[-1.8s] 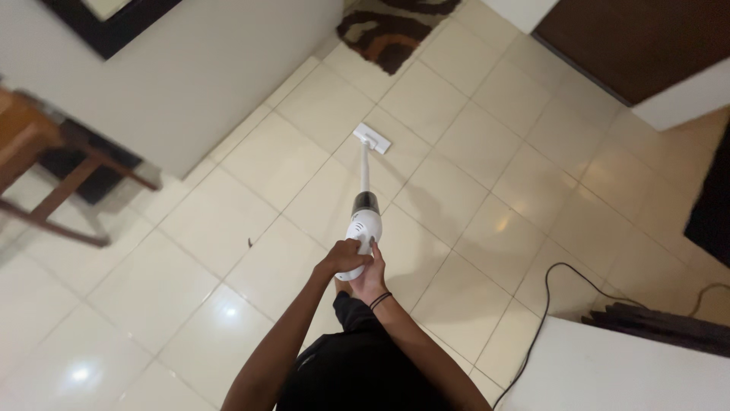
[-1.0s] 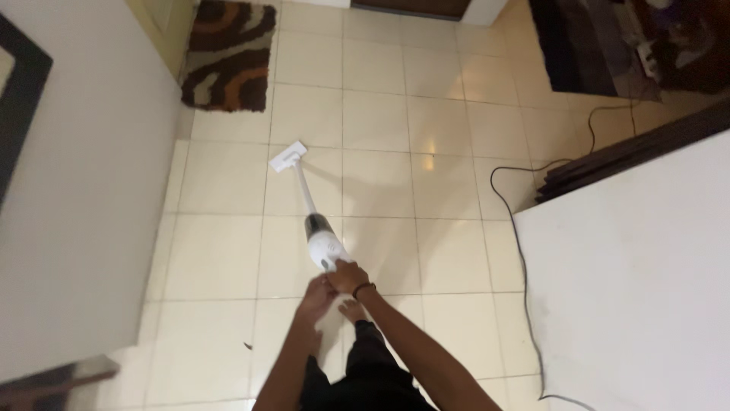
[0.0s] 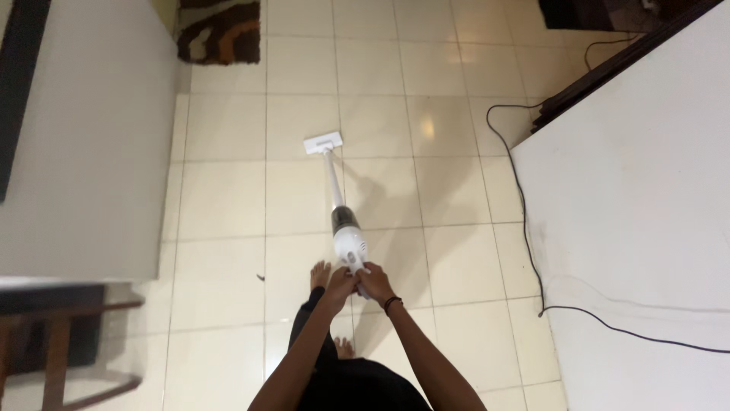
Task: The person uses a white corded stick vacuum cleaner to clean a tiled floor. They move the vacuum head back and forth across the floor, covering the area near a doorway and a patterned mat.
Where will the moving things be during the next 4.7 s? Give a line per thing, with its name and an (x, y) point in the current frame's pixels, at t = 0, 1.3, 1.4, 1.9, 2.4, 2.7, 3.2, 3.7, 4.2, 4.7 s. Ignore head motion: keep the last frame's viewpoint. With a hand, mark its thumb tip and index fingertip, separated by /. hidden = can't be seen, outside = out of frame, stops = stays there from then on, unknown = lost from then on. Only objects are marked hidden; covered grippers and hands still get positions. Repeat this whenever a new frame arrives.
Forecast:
white stick vacuum cleaner: (343, 219) (352, 182) (349, 183) (349, 216) (361, 243) (372, 251) (388, 197) (389, 164) (384, 198) (403, 245)
left hand: (361, 278)/(361, 275) (362, 240)/(354, 224) (358, 242)/(351, 227) (356, 278)/(352, 267) (371, 304)/(366, 290) (383, 310)/(375, 296) (401, 254)/(391, 236) (395, 213)/(387, 204) (388, 236)/(394, 245) (422, 291)/(417, 296)
right hand: (360, 272)/(359, 269) (360, 225)/(356, 227) (354, 230)/(354, 232) (355, 268)/(360, 265) (372, 295)/(369, 295) (384, 303)/(377, 305) (402, 239)/(390, 242) (396, 199)/(392, 205) (395, 240)/(398, 240) (426, 294)/(412, 293)

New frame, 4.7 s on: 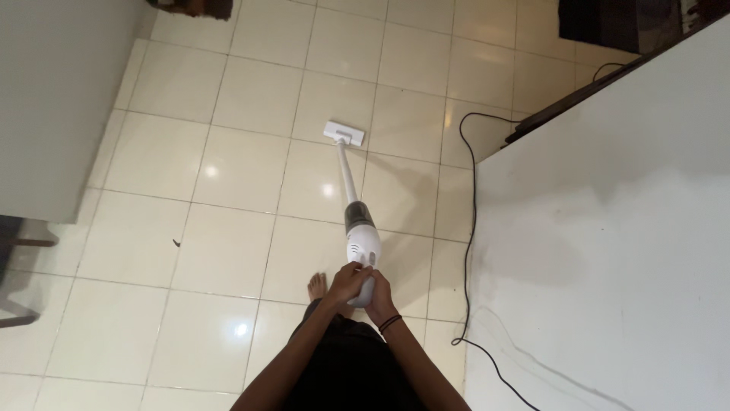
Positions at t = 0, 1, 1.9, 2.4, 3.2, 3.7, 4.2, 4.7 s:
white stick vacuum cleaner: (358, 216) (379, 173) (358, 235) (355, 254) (347, 285) (331, 295) (295, 302) (273, 288)
left hand: (368, 266)/(365, 270) (379, 220)/(372, 219) (362, 279)/(361, 278) (353, 294)/(361, 301) (332, 326)/(340, 332) (309, 331)/(312, 340) (265, 341)/(262, 344) (237, 317)/(238, 327)
right hand: (372, 270)/(360, 267) (384, 218)/(371, 219) (356, 292)/(356, 290) (345, 315)/(359, 306) (318, 344)/(337, 339) (290, 346)/(308, 350) (244, 346)/(263, 349) (214, 322)/(220, 325)

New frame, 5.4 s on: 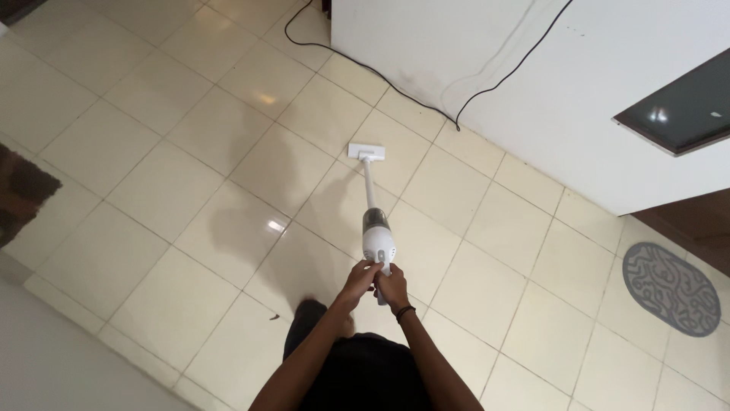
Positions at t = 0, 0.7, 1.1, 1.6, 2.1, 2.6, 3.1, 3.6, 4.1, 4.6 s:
white stick vacuum cleaner: (375, 220) (360, 175) (361, 150) (349, 174) (365, 230) (366, 234) (370, 269) (388, 309) (386, 314) (391, 270)
left hand: (380, 265)/(378, 267) (357, 220)/(349, 217) (353, 192)/(348, 191) (342, 213)/(344, 221) (361, 268)/(367, 273) (363, 274)/(368, 279) (366, 313)/(371, 317) (390, 362)/(384, 365) (388, 378)/(376, 377) (388, 330)/(376, 319)
right hand: (377, 271)/(376, 273) (350, 227)/(347, 220) (348, 196)/(346, 191) (329, 227)/(342, 221) (353, 283)/(368, 282) (351, 288)/(366, 284) (352, 328)/(368, 322) (382, 369)/(382, 371) (376, 379)/(372, 369) (373, 325)/(367, 321)

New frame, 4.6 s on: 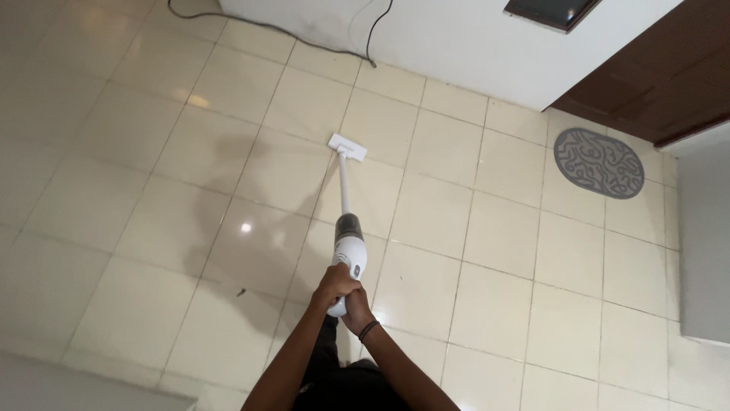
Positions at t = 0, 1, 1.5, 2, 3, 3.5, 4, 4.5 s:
white stick vacuum cleaner: (348, 227) (386, 161) (386, 167) (397, 217) (416, 297) (419, 330) (425, 344) (429, 370)
left hand: (358, 284)/(346, 278) (394, 209)/(395, 212) (392, 204)/(391, 214) (404, 255)/(385, 247) (427, 347)/(421, 347) (429, 380)/(422, 375) (435, 405)/(423, 395) outside
right hand: (342, 283)/(336, 281) (389, 213)/(387, 210) (383, 223)/(390, 217) (390, 281)/(401, 265) (407, 364)/(416, 352) (411, 400)/(421, 389) outside/(420, 405) outside

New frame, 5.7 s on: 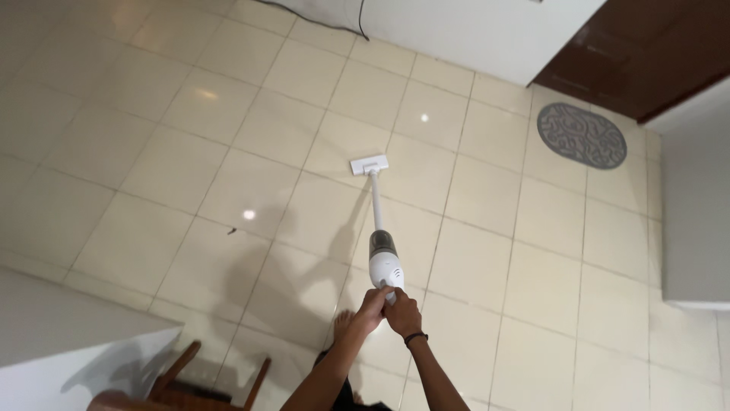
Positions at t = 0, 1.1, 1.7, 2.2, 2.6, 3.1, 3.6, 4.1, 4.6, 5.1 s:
white stick vacuum cleaner: (382, 243) (383, 196) (354, 140) (359, 135) (356, 126) (333, 136) (309, 108) (331, 146) (343, 171) (319, 155)
left hand: (392, 285)/(396, 291) (404, 228)/(413, 234) (373, 173)/(379, 182) (378, 168)/(386, 177) (380, 157)/(388, 166) (358, 165)/(368, 173) (337, 134)/(340, 148) (363, 174)/(365, 185) (377, 200)/(383, 204) (347, 184)/(357, 188)
right hand: (385, 303)/(393, 292) (396, 245)/(407, 235) (370, 176)/(376, 180) (379, 179)/(385, 173) (386, 162)/(388, 158) (368, 173)/(363, 163) (332, 149)/(332, 146) (363, 183)/(361, 188) (375, 211)/(376, 208) (346, 198)/(349, 187)

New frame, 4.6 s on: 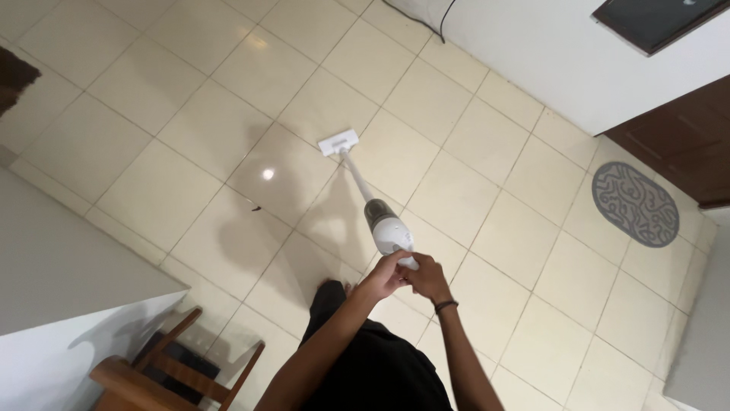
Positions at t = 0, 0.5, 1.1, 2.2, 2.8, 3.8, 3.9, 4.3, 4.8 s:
white stick vacuum cleaner: (379, 213) (357, 184) (342, 172) (379, 269) (343, 234) (355, 270) (368, 277) (385, 295) (369, 287)
left hand: (406, 253)/(410, 257) (377, 221)/(386, 226) (364, 216)/(359, 225) (398, 314)/(405, 318) (362, 281)/(373, 286) (371, 311)/(379, 320) (382, 315)/(387, 328) (407, 329)/(418, 345) (395, 317)/(410, 329)
right hand: (402, 270)/(403, 264) (374, 240)/(379, 228) (356, 226)/(352, 222) (393, 333)/(404, 319) (367, 294)/(369, 276) (377, 340)/(384, 317) (389, 347)/(396, 325) (424, 362)/(423, 339) (411, 345)/(410, 326)

